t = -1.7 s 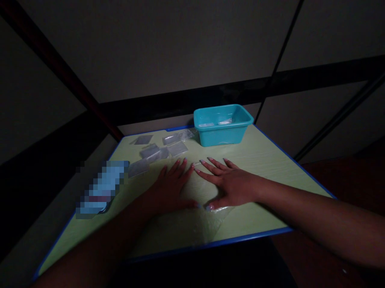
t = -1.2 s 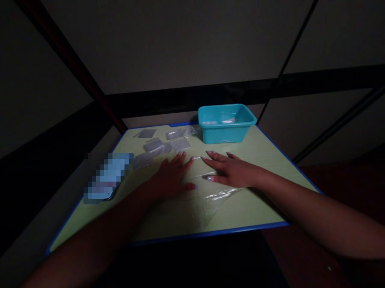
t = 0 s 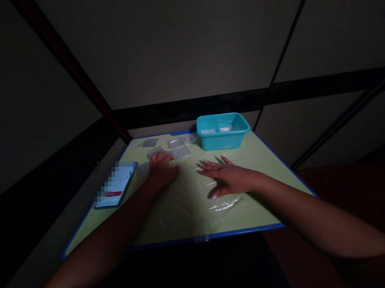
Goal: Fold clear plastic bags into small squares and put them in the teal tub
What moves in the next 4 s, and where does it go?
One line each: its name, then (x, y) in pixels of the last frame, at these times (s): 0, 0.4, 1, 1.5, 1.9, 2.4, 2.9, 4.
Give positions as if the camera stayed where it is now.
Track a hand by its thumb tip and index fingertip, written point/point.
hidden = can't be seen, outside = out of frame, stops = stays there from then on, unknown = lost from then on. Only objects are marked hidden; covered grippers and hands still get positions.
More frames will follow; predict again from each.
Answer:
left hand: (178, 165)/(174, 160) (178, 165)/(176, 164) (184, 165)/(182, 164) (182, 164)/(182, 163) (192, 178)/(184, 172) (183, 167)/(181, 170) (186, 177)/(184, 179) (196, 188)/(194, 167)
right hand: (214, 198)/(198, 172) (210, 186)/(200, 169) (210, 186)/(201, 169) (210, 180)/(201, 163) (210, 181)/(201, 164) (211, 184)/(204, 161) (210, 184)/(203, 160) (206, 193)/(195, 170)

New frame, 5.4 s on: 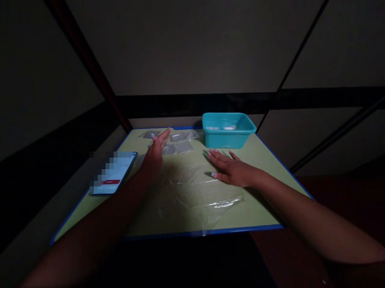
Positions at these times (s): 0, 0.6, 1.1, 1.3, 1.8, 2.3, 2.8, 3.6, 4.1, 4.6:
large clear plastic bag: (199, 194) (198, 191) (198, 185) (195, 188) (199, 179) (200, 179) (201, 180) (199, 180) (198, 180) (202, 181)
left hand: (152, 134)/(170, 128) (193, 183)/(193, 162) (185, 156)/(186, 145) (184, 157)/(186, 143) (198, 195)/(199, 177) (201, 188)/(191, 190) (201, 189)/(199, 179) (198, 184)/(203, 175) (196, 178)/(190, 181) (193, 178)/(188, 180)
right hand: (211, 176)/(206, 154) (210, 184)/(202, 163) (225, 226)/(203, 220) (227, 242)/(204, 232) (213, 210)/(195, 198) (212, 199)/(203, 199) (211, 199)/(201, 196) (211, 196)/(200, 190) (213, 191)/(202, 185) (214, 187)/(215, 185)

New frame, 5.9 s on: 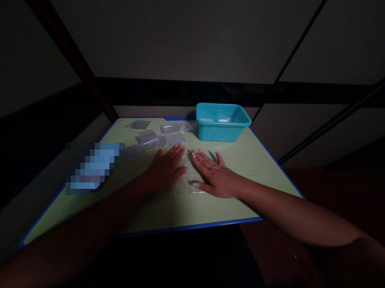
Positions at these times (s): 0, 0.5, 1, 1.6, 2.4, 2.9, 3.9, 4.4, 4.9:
large clear plastic bag: (189, 174) (189, 174) (190, 174) (189, 174) (181, 174) (179, 176) (182, 176) stops
left hand: (185, 167)/(185, 149) (182, 165)/(185, 150) (183, 168)/(185, 152) (183, 168)/(185, 150) (166, 137)/(174, 138) (160, 133)/(172, 140) (182, 152)/(188, 166) stops
right hand: (193, 186)/(190, 156) (195, 180)/(192, 155) (196, 179)/(194, 155) (196, 181)/(195, 156) (201, 208)/(182, 189) (202, 214)/(185, 197) (203, 205)/(184, 179) (221, 222)/(195, 211) (218, 219)/(191, 202)

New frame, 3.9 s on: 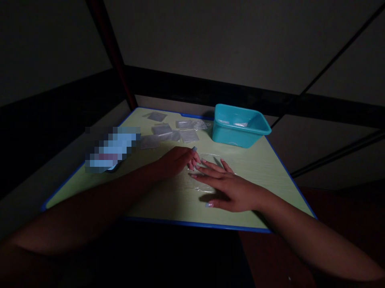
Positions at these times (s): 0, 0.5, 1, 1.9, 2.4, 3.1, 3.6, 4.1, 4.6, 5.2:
large clear plastic bag: (194, 173) (194, 174) (194, 174) (194, 173) (195, 173) (200, 171) (202, 171) (203, 166) stops
left hand: (198, 149)/(199, 164) (198, 147)/(199, 164) (198, 147)/(199, 164) (200, 156)/(199, 166) (198, 154)/(198, 165) (205, 184)/(206, 172) (199, 179)/(204, 173) (197, 174)/(198, 176) (196, 170)/(196, 174) (188, 170)/(185, 171)
right hand: (209, 204)/(194, 176) (227, 225)/(203, 209) (224, 221)/(199, 199) (221, 216)/(200, 201) (221, 213)/(200, 198) (218, 211)/(202, 199) (216, 192)/(201, 185) (217, 184)/(205, 171) (218, 175)/(211, 171) (219, 177)/(210, 170)

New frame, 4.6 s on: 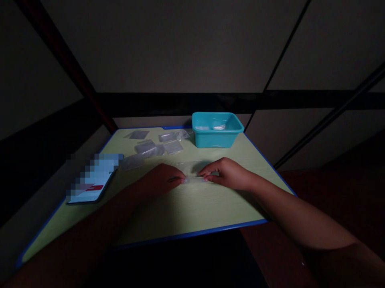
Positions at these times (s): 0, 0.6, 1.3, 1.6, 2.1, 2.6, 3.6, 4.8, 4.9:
large clear plastic bag: (191, 173) (189, 174) (191, 171) (191, 171) (191, 169) (190, 169) (190, 168) (186, 166) (186, 166)
left hand: (184, 180)/(185, 183) (176, 182)/(174, 184) (176, 170)/(170, 176) (175, 167)/(171, 174) (173, 165)/(170, 169) (168, 164)/(164, 169) (168, 158)/(163, 165) stops
right hand: (205, 180)/(198, 177) (206, 182)/(198, 177) (211, 171)/(203, 170) (215, 168)/(208, 168) (215, 163)/(215, 167) (214, 163)/(214, 166) (214, 159)/(216, 162) (198, 175)/(193, 155) (198, 175)/(195, 156)

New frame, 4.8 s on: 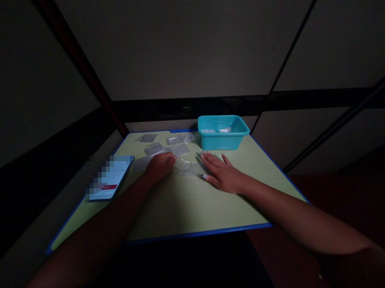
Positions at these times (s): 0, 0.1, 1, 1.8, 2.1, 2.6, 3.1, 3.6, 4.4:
left hand: (176, 158)/(172, 166) (176, 158)/(172, 165) (176, 175)/(180, 162) (168, 173)/(167, 171) (166, 176)/(165, 174) (163, 178)/(164, 176) (191, 172)/(193, 157) (220, 208)/(216, 172) (211, 199)/(209, 173)

